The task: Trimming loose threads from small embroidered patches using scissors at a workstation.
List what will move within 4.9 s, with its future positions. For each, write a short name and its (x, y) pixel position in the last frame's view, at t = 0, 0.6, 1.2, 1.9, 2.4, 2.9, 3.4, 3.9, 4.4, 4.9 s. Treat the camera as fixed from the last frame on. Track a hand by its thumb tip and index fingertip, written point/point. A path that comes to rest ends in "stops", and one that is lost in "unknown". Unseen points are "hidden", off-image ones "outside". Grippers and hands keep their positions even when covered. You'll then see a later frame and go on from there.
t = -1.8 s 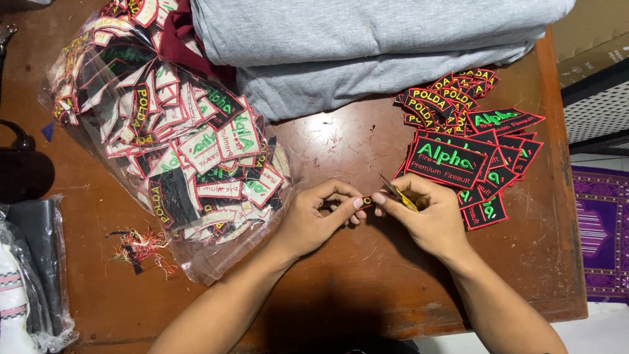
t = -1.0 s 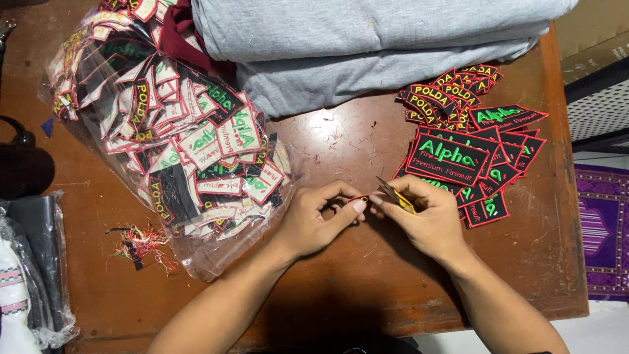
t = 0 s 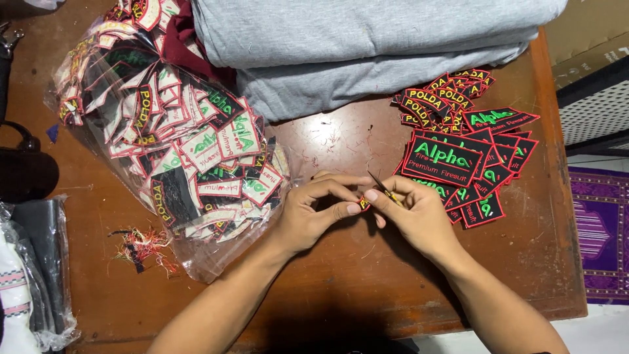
small curved black POLDA patch: (365, 203) (356, 183) (355, 183) (355, 193) (354, 194) (356, 197) (356, 198) (357, 197) (365, 185) (371, 191)
yellow-handled thread snips: (387, 192) (400, 177) (387, 185) (385, 187) (384, 187) (384, 189) (384, 190) (385, 186) (404, 184) (417, 191)
left hand: (362, 204)/(361, 201) (354, 193)/(345, 188) (354, 192)/(333, 180) (354, 195)/(336, 182) (353, 194)/(335, 181) (355, 196)/(338, 183) (355, 197)/(339, 183) (356, 198)/(338, 184) (357, 203)/(341, 178) (342, 188)/(343, 172)
right hand: (368, 194)/(369, 202) (388, 184)/(385, 162) (374, 195)/(367, 183) (373, 200)/(366, 186) (371, 200)/(365, 188) (371, 201)/(365, 188) (371, 201)/(364, 191) (373, 195)/(365, 186) (394, 177)/(378, 157) (380, 188)/(375, 185)

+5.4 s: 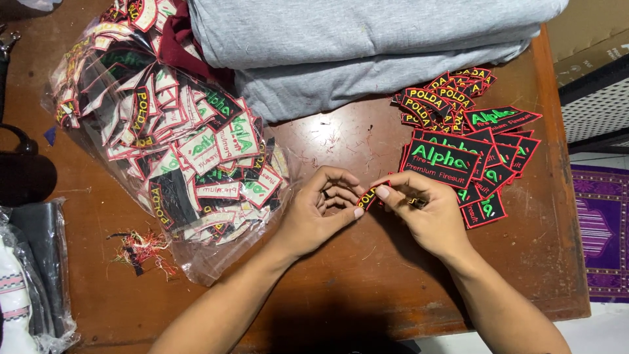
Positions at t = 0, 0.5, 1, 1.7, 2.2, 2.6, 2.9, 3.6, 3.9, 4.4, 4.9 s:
yellow-handled thread snips: (414, 201) (413, 193) (417, 180) (388, 184) (387, 184) (387, 184) (387, 184) (385, 186) stops
left hand: (361, 212)/(354, 181) (358, 198)/(354, 182) (347, 189)/(348, 177) (344, 189)/(335, 182) (344, 189)/(334, 182) (346, 188)/(336, 182) (346, 189)/(334, 183) (345, 189)/(335, 184) (348, 192)/(338, 186) (348, 193)/(335, 186) (348, 193)/(332, 189)
right hand: (379, 190)/(375, 184) (381, 182)/(376, 181) (422, 185)/(401, 156) (376, 194)/(368, 175) (377, 192)/(370, 173) (377, 193)/(371, 179) stops

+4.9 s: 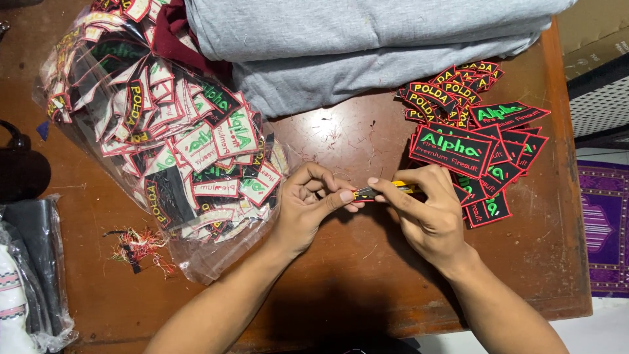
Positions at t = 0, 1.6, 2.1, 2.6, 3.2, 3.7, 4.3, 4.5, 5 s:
yellow-handled thread snips: (390, 190) (389, 187) (390, 189) (390, 189) (391, 187) (390, 187) (390, 188) (391, 186) (415, 188)
right hand: (380, 194)/(372, 183) (378, 194)/(371, 182) (385, 200)/(372, 183) (384, 201)/(370, 184) (380, 192)/(372, 182) (380, 195)/(373, 178) (382, 196)/(370, 182) (382, 192)/(374, 181) (394, 181)/(389, 185)

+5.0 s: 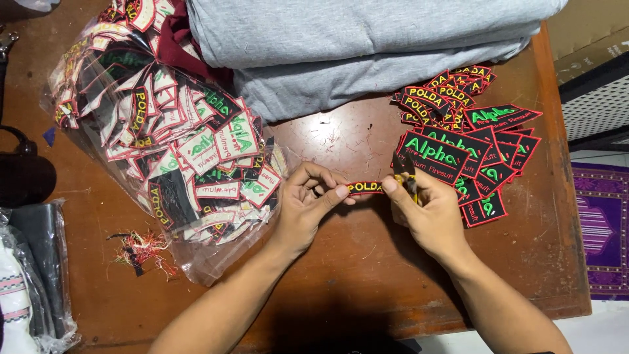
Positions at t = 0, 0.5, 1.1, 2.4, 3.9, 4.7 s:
small curved black POLDA patch: (366, 187) (367, 197) (355, 177) stops
yellow-handled thread snips: (411, 188) (401, 186) (387, 183) (385, 192) (381, 198) (379, 199)
left hand: (344, 187)/(332, 184) (359, 205)/(369, 197) (347, 188)/(350, 181) (344, 187)/(350, 184) (345, 188)/(350, 185) (347, 192)/(352, 187)
right hand: (390, 181)/(385, 185) (383, 185)/(379, 188) (373, 190)/(369, 174) (367, 196)/(361, 174) (370, 197)/(358, 184) (366, 197)/(356, 184)

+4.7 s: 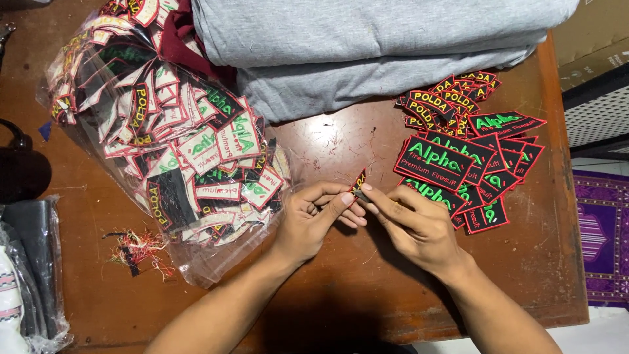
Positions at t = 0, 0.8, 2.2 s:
small curved black POLDA patch: (358, 185) (358, 183) (356, 200)
right hand: (371, 203)/(361, 191) (377, 201)/(367, 188) (368, 218)/(364, 193)

